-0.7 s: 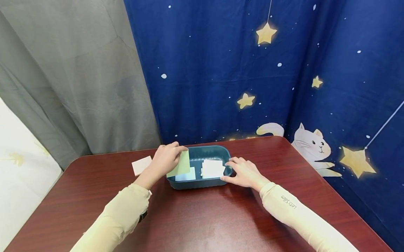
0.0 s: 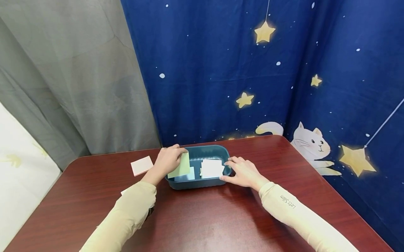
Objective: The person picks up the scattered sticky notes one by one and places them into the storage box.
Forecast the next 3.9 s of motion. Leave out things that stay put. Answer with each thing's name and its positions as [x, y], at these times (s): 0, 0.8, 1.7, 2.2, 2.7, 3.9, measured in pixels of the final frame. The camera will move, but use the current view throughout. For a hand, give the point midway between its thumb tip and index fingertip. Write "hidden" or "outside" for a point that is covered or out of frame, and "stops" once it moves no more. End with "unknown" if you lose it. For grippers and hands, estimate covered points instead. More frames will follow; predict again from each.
green sticky note pad: [180, 165] [183, 170] [182, 170] stops

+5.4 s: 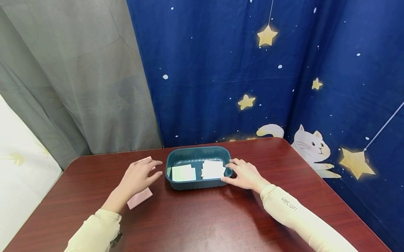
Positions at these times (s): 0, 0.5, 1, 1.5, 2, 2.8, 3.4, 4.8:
pink sticky note pad: [139, 198] [139, 198] [139, 198] [140, 195] [140, 195] [141, 195] [140, 196] [142, 190]
left hand: [157, 169] [151, 176] [147, 183] [143, 191] [142, 191] [142, 190] [140, 187] [138, 175]

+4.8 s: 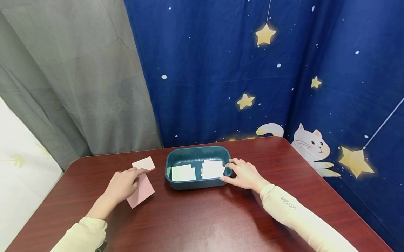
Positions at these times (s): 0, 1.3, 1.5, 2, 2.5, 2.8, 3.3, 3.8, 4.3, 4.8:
pink sticky note pad: [140, 190] [154, 172] [157, 170] [165, 167] [172, 167] [176, 166] [181, 164] [182, 168] stops
left hand: [137, 175] [153, 156] [156, 154] [165, 153] [173, 154] [177, 153] [183, 152] [183, 157] [182, 160] [183, 161]

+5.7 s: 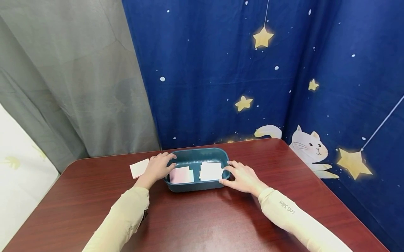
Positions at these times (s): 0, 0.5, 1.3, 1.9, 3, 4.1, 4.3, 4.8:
left hand: [172, 162] [163, 161] [144, 162] [133, 168] [134, 171] [138, 170] stops

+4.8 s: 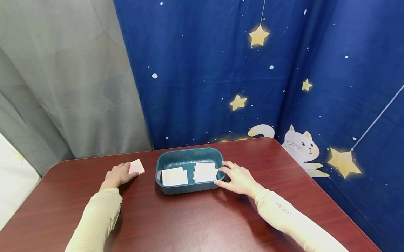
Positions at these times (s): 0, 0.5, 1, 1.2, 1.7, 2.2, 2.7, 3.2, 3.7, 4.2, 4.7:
pink sticky note pad: [134, 169] [134, 172] [135, 173] [135, 173] [135, 171] [137, 164] [144, 158] [153, 155] [163, 156] [170, 160] [172, 163]
left hand: [129, 169] [129, 171] [129, 173] [127, 168] [125, 162] [127, 155] [136, 148] [145, 145] [157, 146] [165, 150] [169, 152]

